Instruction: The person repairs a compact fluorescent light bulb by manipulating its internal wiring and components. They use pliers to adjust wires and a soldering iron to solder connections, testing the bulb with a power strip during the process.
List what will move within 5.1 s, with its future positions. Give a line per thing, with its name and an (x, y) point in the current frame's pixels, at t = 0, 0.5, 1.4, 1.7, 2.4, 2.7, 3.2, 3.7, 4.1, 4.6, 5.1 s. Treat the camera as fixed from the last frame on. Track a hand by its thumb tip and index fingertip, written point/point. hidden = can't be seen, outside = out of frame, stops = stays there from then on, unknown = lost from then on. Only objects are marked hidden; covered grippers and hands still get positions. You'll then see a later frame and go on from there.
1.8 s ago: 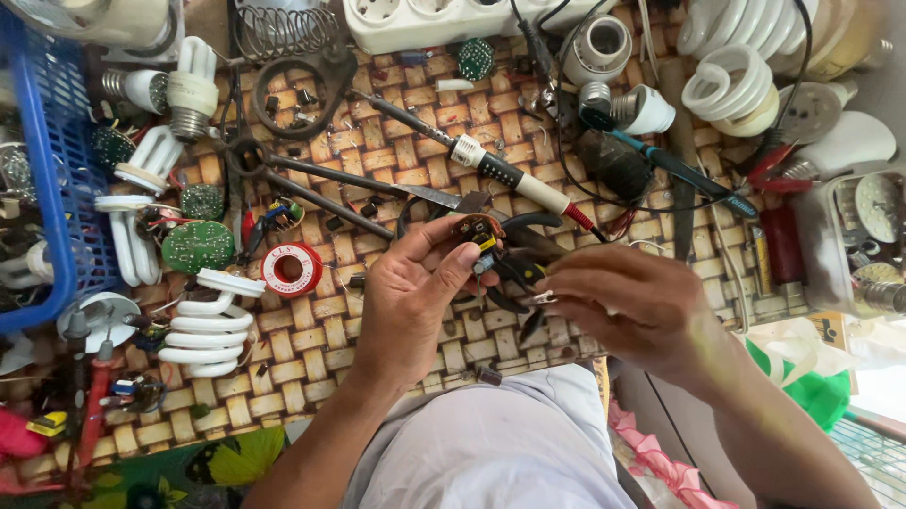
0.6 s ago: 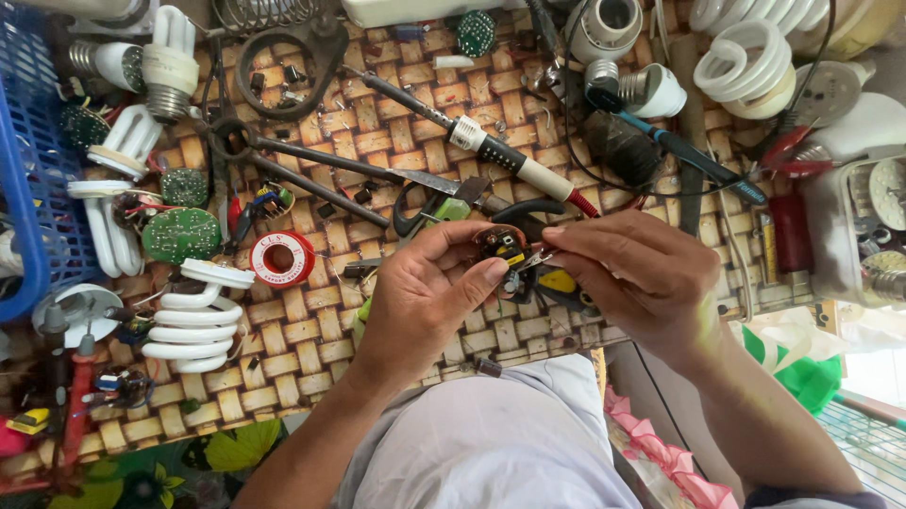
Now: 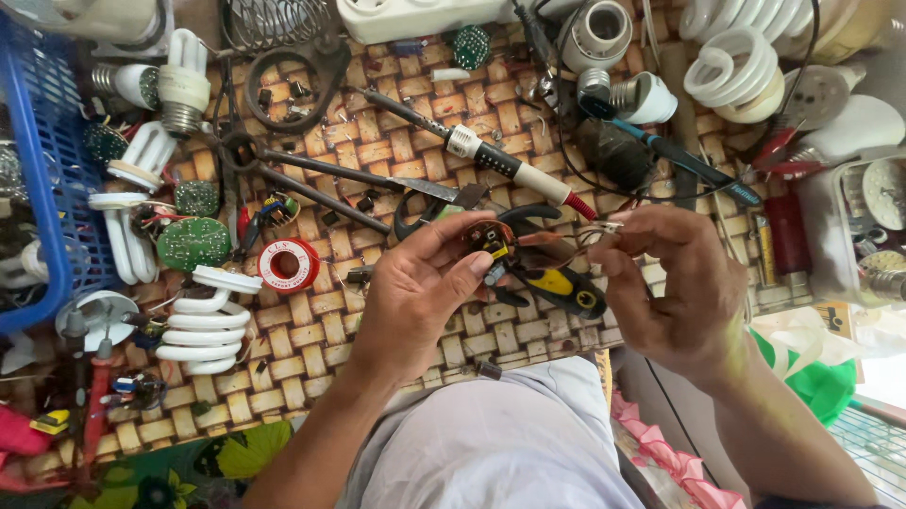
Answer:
small round circuit board with yellow transformer: (490, 243) (492, 229) (565, 211) (565, 213) (556, 207) (546, 196) (546, 194) (559, 226) (560, 239) stops
black alligator clip: hidden hidden hidden hidden hidden hidden hidden (687, 178) (614, 207) (602, 212) (593, 210)
left hand: (485, 262)/(489, 221) (482, 255)/(481, 215) (564, 212)/(572, 189) (568, 212)/(580, 199) (557, 193)/(575, 180) (543, 174)/(552, 174) (538, 178)/(547, 167) (569, 225)/(582, 205) (570, 240)/(592, 217) (569, 232)/(592, 216) (570, 230)/(591, 214)
right hand: (613, 249)/(631, 223) (613, 275)/(621, 249) (666, 187)/(650, 167) (664, 198)/(631, 177) (627, 241)/(630, 238) (519, 304)/(497, 289) (540, 298)/(533, 288) (698, 194)/(691, 166) (632, 204)/(625, 191) (657, 201)/(618, 197) (646, 202)/(608, 199)

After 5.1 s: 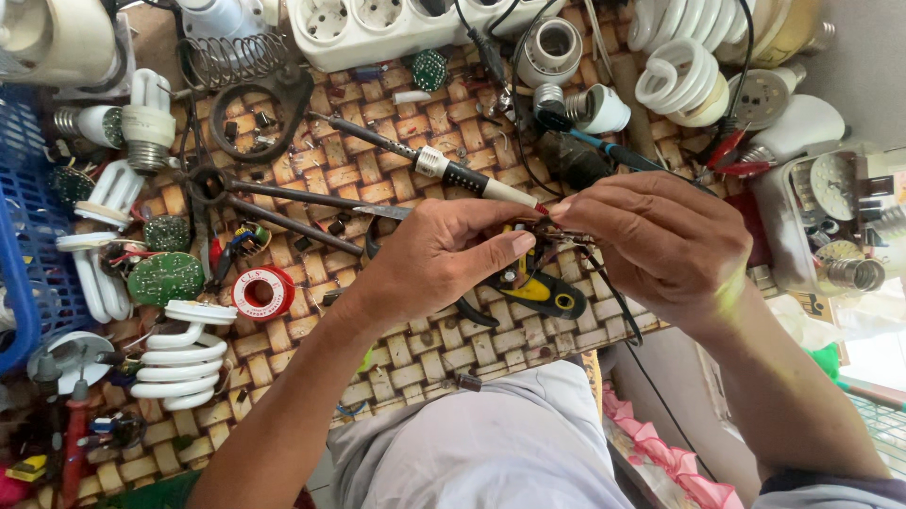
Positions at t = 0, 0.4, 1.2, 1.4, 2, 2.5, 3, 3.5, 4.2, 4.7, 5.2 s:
small round circuit board with yellow transformer: (522, 247) (518, 232) (505, 193) (504, 193) (514, 246) (519, 232) (522, 213) (565, 220) (545, 229) stops
black power cord with plug and red alligator clips: (729, 127) (729, 127) (729, 127) (729, 127) (729, 127) (729, 127) (729, 127) (729, 127) (734, 106) (772, 99) (712, 141)
black alligator clip: (549, 222) (555, 198) (529, 154) (525, 154) (544, 210) (548, 201) (548, 179) (602, 190) (583, 197) hidden hidden
left hand: (529, 242)/(551, 224) (507, 214)/(522, 198) (480, 179)/(506, 172) (478, 180)/(504, 173) (496, 230)/(521, 211) (489, 203)/(515, 197) (502, 226)/(528, 180) (547, 223)/(562, 178) (533, 233)/(550, 196) (520, 230)/(535, 179) (516, 224)/(539, 189)
right hand: (598, 212)/(563, 210) (626, 219)/(612, 190) (492, 315)/(502, 290) (472, 338)/(494, 303) (493, 343)/(523, 326) (586, 227)/(586, 214) (584, 222)/(588, 208) (732, 170)/(762, 148) (727, 156)/(739, 152) (644, 192)/(688, 123) (578, 222)/(570, 183)

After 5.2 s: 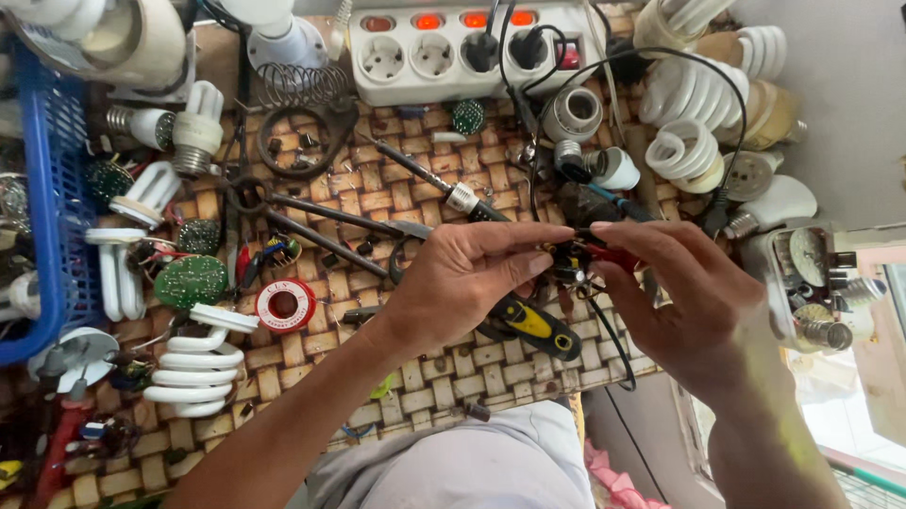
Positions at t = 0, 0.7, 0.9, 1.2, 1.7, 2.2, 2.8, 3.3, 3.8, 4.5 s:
small round circuit board with yellow transformer: (569, 263) (556, 272) (553, 277) (553, 276) (549, 280) (550, 277) (594, 238) (567, 234) (561, 254) (555, 271)
black power cord with plug and red alligator clips: (715, 209) (703, 206) (701, 210) (699, 210) (698, 210) (700, 212) (725, 192) (720, 206) (725, 204) (723, 191)
left hand: (545, 263)/(568, 234) (542, 254)/(563, 235) (544, 256)/(563, 231) (547, 255)/(563, 230) (545, 255)/(560, 232) (544, 255)/(558, 234) (552, 271)/(558, 236) (522, 225)/(532, 214) (529, 233)/(539, 224) (543, 253)/(549, 235)
right hand: (602, 265)/(600, 231) (584, 250)/(594, 238) (572, 253)/(577, 229) (580, 243)/(576, 225) (577, 238)/(571, 228) (571, 242)/(568, 230) (630, 211)/(632, 206) (613, 271)/(615, 245) (614, 261)/(609, 228) (582, 243)/(573, 228)

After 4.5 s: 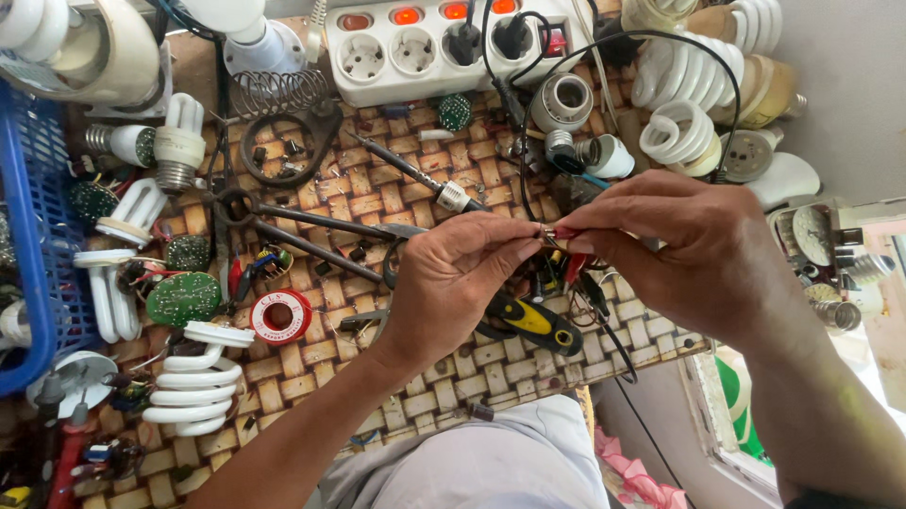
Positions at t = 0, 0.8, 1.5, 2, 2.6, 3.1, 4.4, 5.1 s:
small round circuit board with yellow transformer: (546, 269) (543, 270) (542, 265) (605, 277) (633, 267) (597, 275) (503, 259) (504, 245)
black power cord with plug and red alligator clips: (715, 177) (715, 175) (732, 178) (749, 192) (742, 170) (718, 128) (422, 1) (415, 11)
black alligator clip: hidden hidden hidden (643, 306) (667, 295) (637, 307) (555, 267) (555, 271)
left hand: (533, 250)/(539, 232) (531, 251)/(536, 238) (526, 243)/(531, 237) (596, 242)/(600, 241) (634, 227)/(634, 228) (579, 249)/(578, 246) (482, 229)/(484, 227) (481, 234)/(486, 231)
right hand: (572, 238)/(562, 224) (569, 234)/(554, 222) (571, 241)/(552, 211) (801, 159)/(787, 145) (732, 182)/(755, 168) (697, 127)/(726, 98) (403, 15)/(428, 3) (399, 23)/(422, 17)

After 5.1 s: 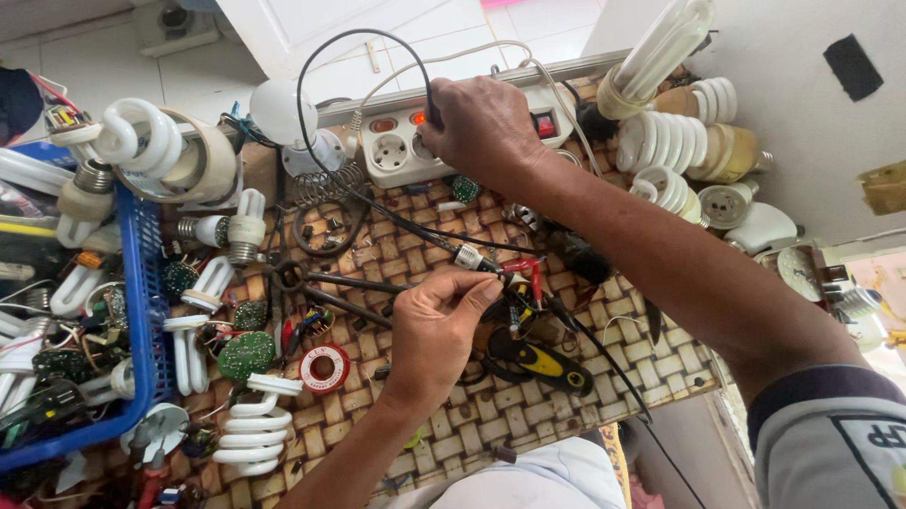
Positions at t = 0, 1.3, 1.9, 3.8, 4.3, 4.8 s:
small round circuit board with yellow transformer: (515, 293) (523, 302) (525, 307) (517, 300) (526, 313) (522, 327)
black power cord with plug and red alligator clips: (433, 113) (431, 121) (431, 127) hidden (604, 201) (683, 232)
left hand: (495, 284)/(499, 282) (500, 288)/(501, 289) (500, 288)/(502, 288) (492, 285)/(493, 284) (506, 295)/(508, 295) (511, 296)/(513, 296)
right hand: (421, 123)/(439, 117) (418, 140)/(434, 130) (419, 142)/(441, 129) unknown

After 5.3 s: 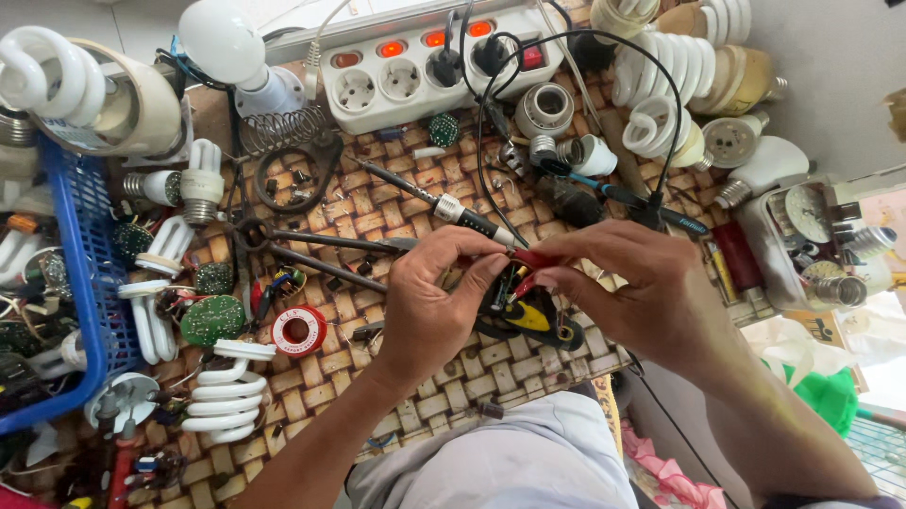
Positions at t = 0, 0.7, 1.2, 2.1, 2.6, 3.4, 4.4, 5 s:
small round circuit board with yellow transformer: (511, 286) (518, 287) (511, 266) (504, 250) (511, 251) (510, 243) (509, 230) (504, 239)
black power cord with plug and red alligator clips: (651, 209) (646, 206) (645, 201) (650, 189) (662, 179) stops
black alligator clip: hidden hidden hidden (544, 241) (549, 233) (582, 184) hidden hidden
left hand: (500, 254)/(501, 256) (503, 255)/(501, 256) (488, 246)/(490, 240) (465, 235)/(470, 226) (473, 240)/(476, 234) (465, 235)/(470, 231) (461, 233)/(466, 228) (447, 221)/(483, 221)
right hand: (541, 281)/(538, 252) (540, 257)/(536, 242) (552, 267)/(555, 248) (594, 188)/(598, 173) (557, 248)/(553, 223) (592, 201)/(582, 192) (579, 209)/(597, 182) (543, 248)/(538, 239)

